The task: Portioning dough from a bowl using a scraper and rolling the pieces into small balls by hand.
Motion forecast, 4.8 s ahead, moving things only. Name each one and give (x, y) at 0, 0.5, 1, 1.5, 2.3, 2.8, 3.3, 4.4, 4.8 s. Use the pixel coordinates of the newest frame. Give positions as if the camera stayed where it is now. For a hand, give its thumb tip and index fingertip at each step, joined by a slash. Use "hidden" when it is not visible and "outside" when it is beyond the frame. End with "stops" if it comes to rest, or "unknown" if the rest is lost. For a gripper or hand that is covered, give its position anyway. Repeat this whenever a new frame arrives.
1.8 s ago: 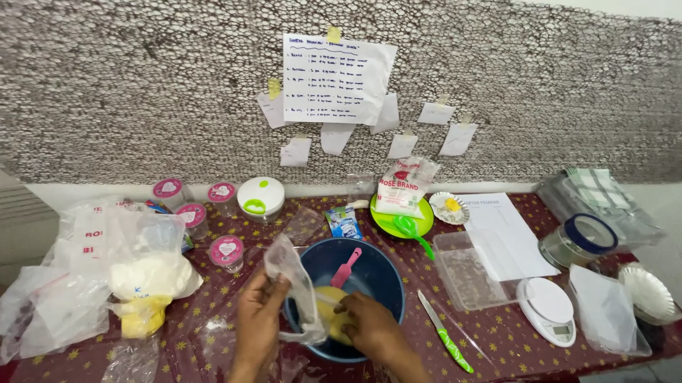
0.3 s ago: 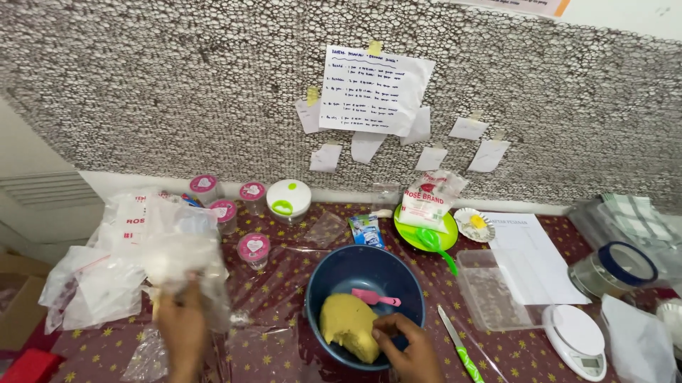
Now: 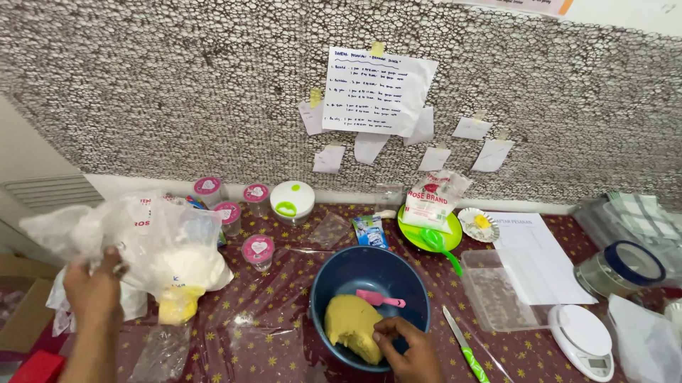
clear plastic bag: (77, 234) (115, 247) (111, 288) stops
small piece of yellow dough: hidden hidden hidden hidden (375, 341) (378, 333) (377, 333) (377, 312) (372, 308)
large lump of yellow dough: (353, 327) (353, 327) (351, 324) (353, 332) (355, 325) (352, 328) (353, 328) (373, 342) (373, 342)
left hand: (112, 248)/(102, 251) (130, 258)/(73, 247) (271, 289)/(267, 271) (339, 355)/(304, 345) (359, 348)/(366, 328) (385, 354)/(387, 300) (372, 340)/(377, 316) (374, 306)/(376, 318) (371, 305)/(371, 308)
right hand: (376, 333)/(377, 333) (379, 333)/(379, 334) (364, 349)/(377, 339) (386, 344)/(375, 332) (380, 361)/(370, 335) (374, 339)/(372, 333) (386, 337)/(373, 334) (372, 319)/(370, 306) (370, 316)/(367, 298)

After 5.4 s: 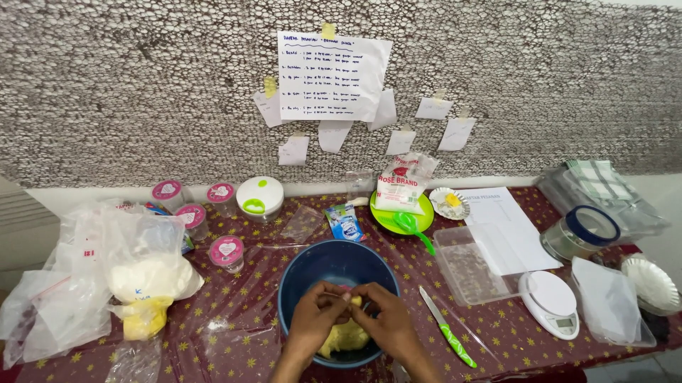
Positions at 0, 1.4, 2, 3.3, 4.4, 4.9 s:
small piece of yellow dough: (355, 301) (360, 302) (370, 286) (364, 291) (353, 290) (344, 295)
left hand: (349, 295)/(349, 296) (352, 298)/(352, 306) (359, 319)/(363, 324) (333, 294)/(329, 286) (336, 296)/(340, 279) (337, 290)/(346, 283)
right hand: (349, 306)/(348, 296) (354, 305)/(352, 301) (357, 292)/(365, 285) (356, 292)/(357, 284) (350, 294)/(351, 279) (348, 301)/(346, 295)

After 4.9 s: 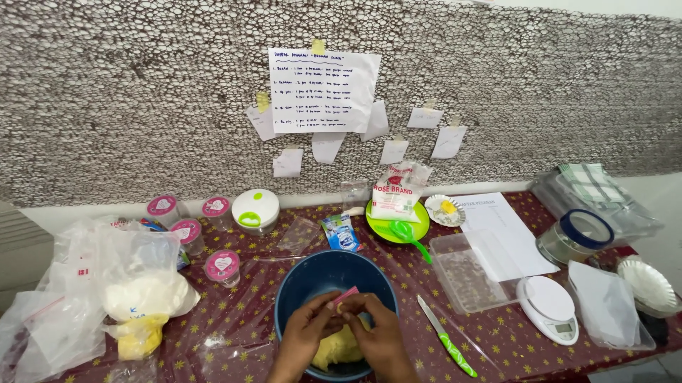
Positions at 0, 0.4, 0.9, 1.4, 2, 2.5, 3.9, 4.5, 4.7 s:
pink plastic scraper: (341, 300) (340, 299) (338, 308) (338, 312) (349, 312) (336, 316) (334, 317) (340, 314) (340, 314)
left hand: (334, 302)/(343, 294) (335, 305)/(346, 292) (340, 309)/(343, 298) (343, 312)/(347, 302) (340, 309)/(345, 316) (350, 311)/(346, 312) (344, 308)/(342, 315) (336, 309)/(340, 307) (336, 308)/(339, 308)
right hand: (345, 312)/(342, 307) (344, 309)/(340, 301) (342, 307)/(338, 292) (342, 308)/(343, 300) stops

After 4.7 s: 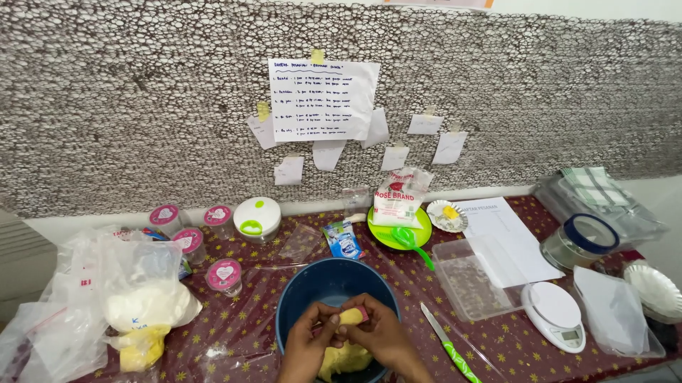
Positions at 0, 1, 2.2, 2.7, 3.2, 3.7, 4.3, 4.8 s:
pink plastic scraper: (341, 322) (352, 312) (340, 321) (332, 313) (336, 325) (337, 324) (338, 312) (341, 312)
small piece of yellow dough: (350, 317) (346, 318) (344, 317) (336, 310) (343, 319) (345, 317) (343, 309) (345, 307)
left hand: (337, 316)/(341, 317) (346, 316)/(341, 327) (339, 320)/(337, 324) (329, 312)/(329, 318) (342, 318)/(339, 325) (341, 317)/(340, 299) (335, 316)/(341, 294) (338, 314)/(341, 300)
right hand: (339, 327)/(342, 312) (346, 310)/(345, 308) (353, 300)/(357, 316) (345, 324)/(338, 333) (348, 303)/(358, 324) (350, 301)/(359, 323) (351, 307)/(344, 293) (353, 303)/(346, 290)

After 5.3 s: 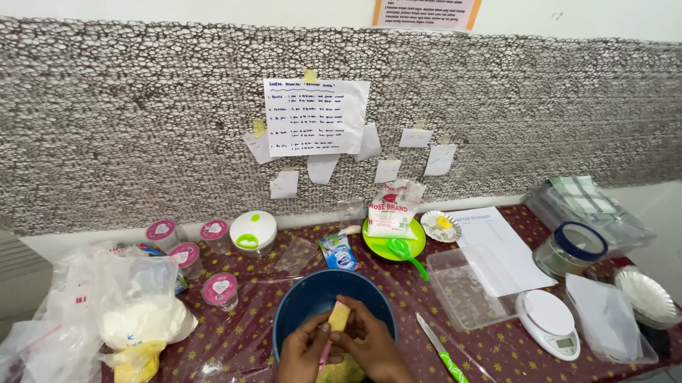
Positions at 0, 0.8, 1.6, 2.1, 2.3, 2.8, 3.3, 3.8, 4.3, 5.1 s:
small piece of yellow dough: (339, 316) (345, 316) (350, 315) (357, 315) (348, 311) (348, 309) (355, 313) (344, 308) (344, 308) (348, 313)
left hand: (329, 325)/(335, 312) (334, 335)/(337, 309) (336, 338)/(339, 313) (335, 338)/(342, 316) (334, 333)/(336, 312) (327, 334)/(334, 311) (330, 336)/(341, 313) (319, 334)/(331, 306) (321, 336)/(334, 307) (325, 341)/(339, 309)
right hand: (332, 332)/(336, 297) (331, 332)/(345, 289) (336, 326)/(349, 290) (342, 315)/(356, 290) (336, 321)/(349, 291) (346, 314)/(354, 289) (344, 314)/(353, 291) (348, 311)/(353, 290) stops

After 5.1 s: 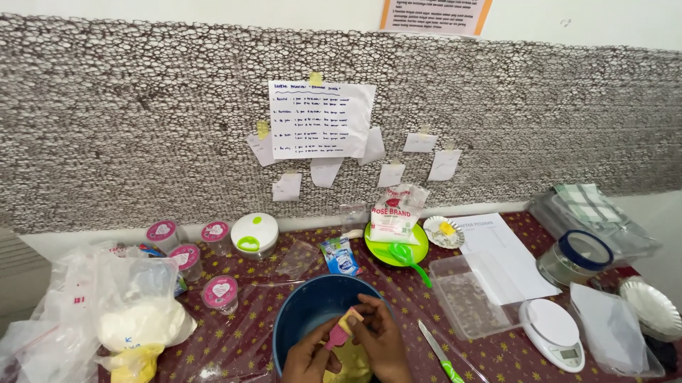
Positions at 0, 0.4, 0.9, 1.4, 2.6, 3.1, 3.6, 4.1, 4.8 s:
left hand: (327, 349)/(342, 316) (328, 349)/(342, 319) (327, 349)/(345, 324) (325, 344)/(335, 313) (331, 340)/(339, 315) (332, 348)/(346, 324) (329, 347)/(341, 326) (329, 347)/(342, 327) (330, 350)/(346, 329)
right hand: (352, 318)/(359, 298) (349, 319)/(356, 297) (352, 317)/(358, 298) (358, 316)/(357, 302) (353, 320)/(353, 313) (350, 320)/(359, 325) stops

